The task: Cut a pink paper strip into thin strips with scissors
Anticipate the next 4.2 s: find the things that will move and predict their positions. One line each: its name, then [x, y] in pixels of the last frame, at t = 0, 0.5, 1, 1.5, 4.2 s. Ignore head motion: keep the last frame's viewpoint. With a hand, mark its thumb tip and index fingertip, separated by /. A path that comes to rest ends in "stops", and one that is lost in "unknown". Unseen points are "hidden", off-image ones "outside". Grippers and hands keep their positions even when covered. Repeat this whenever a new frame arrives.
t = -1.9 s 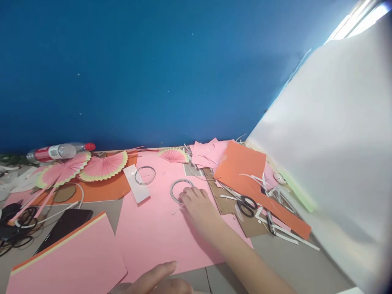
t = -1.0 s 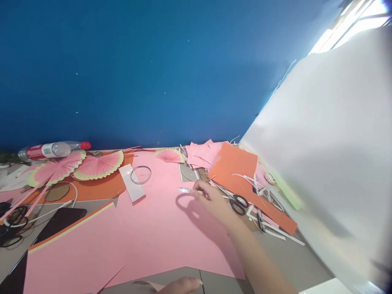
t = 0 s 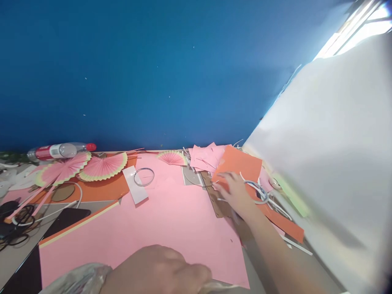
stack of pink, yellow and orange sheets: [83, 243] [83, 243] [83, 243] [83, 243] [134, 236]
thin pale yellow paper strip: hidden [175, 185] [168, 194] [171, 198] hidden
right hand: [218, 183]/[218, 178] [187, 194]/[186, 198] [190, 200]/[184, 202] [182, 208]/[184, 207] [185, 206]/[171, 214]

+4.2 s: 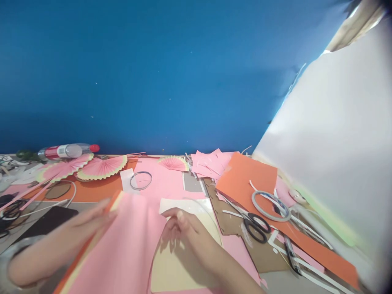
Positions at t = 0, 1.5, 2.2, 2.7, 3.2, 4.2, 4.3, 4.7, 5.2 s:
black-handled scissors: [250, 221] [250, 221] [250, 221] [250, 221] [250, 221] [254, 206] [254, 204] [218, 173] [195, 195]
pale pink lined paper strip: [127, 180] [172, 192] [185, 182] [194, 182] [180, 175] [160, 167] [161, 166] [160, 165] [178, 174]
stack of pink, yellow and orange sheets: [116, 245] [175, 259] stops
left hand: [105, 218]/[113, 205] [168, 215]/[173, 221] [167, 199]/[170, 206] [171, 180]/[172, 187] [179, 192]/[178, 200] [170, 188]/[172, 192] [170, 188]/[172, 192] [169, 187]/[171, 191] [182, 199]/[184, 207]
right hand: [178, 209]/[161, 220] [183, 199]/[181, 217] [182, 201]/[182, 211] [189, 202]/[189, 214] [256, 211]/[262, 220] unknown

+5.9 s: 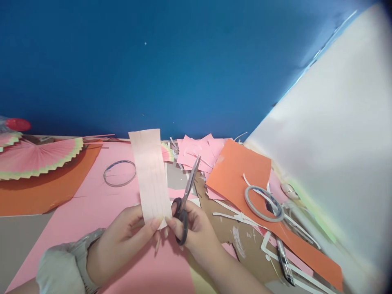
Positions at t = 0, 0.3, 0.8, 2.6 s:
black-handled scissors: [183, 208] [188, 206] [206, 188] [188, 191]
pale pink lined paper strip: [151, 176] [148, 174] [148, 171] [147, 215]
left hand: [161, 215]/[163, 236] [160, 207]/[156, 230] [157, 203]/[150, 224] [178, 275]/[166, 279]
right hand: [166, 217]/[173, 218] [170, 211]/[178, 213] [211, 196]/[213, 200] [192, 200]/[197, 205]

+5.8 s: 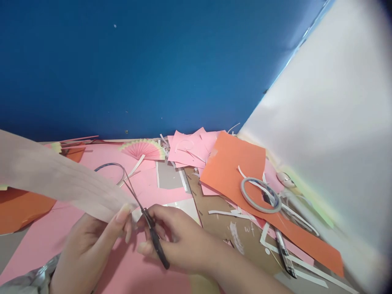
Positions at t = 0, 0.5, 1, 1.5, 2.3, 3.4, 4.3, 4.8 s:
black-handled scissors: [149, 222] [143, 224] [153, 214] [166, 205] [149, 230] [151, 233] [152, 235] [150, 233]
pale pink lined paper strip: [67, 180] [96, 179] [119, 179] [138, 178] [30, 209] [41, 161] [55, 170] [53, 166]
right hand: [140, 251]/[142, 238] [138, 254]/[154, 239] [142, 233]/[146, 228] [146, 223]/[158, 219] [145, 254]/[144, 241] [140, 271]/[145, 266] [137, 268]/[147, 258] [134, 263]/[149, 256]

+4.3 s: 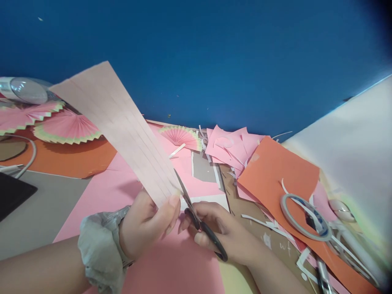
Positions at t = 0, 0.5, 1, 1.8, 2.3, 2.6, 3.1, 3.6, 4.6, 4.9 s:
black-handled scissors: [196, 217] [195, 215] [195, 214] [194, 214] [194, 216] [191, 213] stops
pale pink lined paper strip: [127, 135] [127, 131] [130, 128] [134, 133] [141, 136] [137, 137] [138, 137] [137, 132] [144, 134] [148, 138]
left hand: [178, 192]/[167, 230] [175, 188]/[166, 230] [175, 189]/[165, 230] [175, 189]/[165, 228] [176, 189]/[166, 230] [174, 188]/[167, 227] [164, 183]/[164, 218] [160, 175]/[158, 208] [166, 178]/[160, 209] [167, 177]/[161, 209]
right hand: [187, 242]/[187, 236] [191, 237]/[188, 234] [188, 234]/[189, 235] [185, 230]/[190, 238] [183, 241]/[187, 238] [186, 234]/[187, 236] [184, 233]/[188, 236] [183, 233]/[187, 237] [186, 237]/[195, 239] [187, 233]/[193, 237]

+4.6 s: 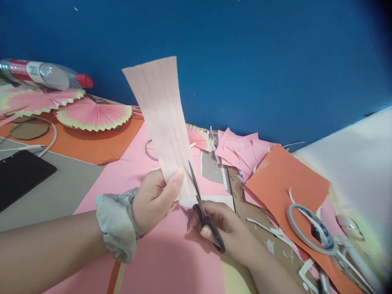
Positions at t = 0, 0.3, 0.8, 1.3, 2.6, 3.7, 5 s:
pale pink lined paper strip: [165, 127] [168, 131] [167, 132] [167, 132] [167, 137] [164, 142] [177, 156]
left hand: [182, 171]/[172, 200] [183, 171]/[173, 200] [184, 170]/[174, 203] [184, 170]/[174, 202] [183, 170]/[173, 200] [173, 161]/[174, 184] [186, 178]/[192, 200]
right hand: [199, 229]/[202, 234] [199, 225]/[200, 232] [196, 222]/[197, 231] [197, 223]/[195, 231] [194, 220]/[207, 232] [191, 225]/[206, 231] [201, 227]/[194, 232]

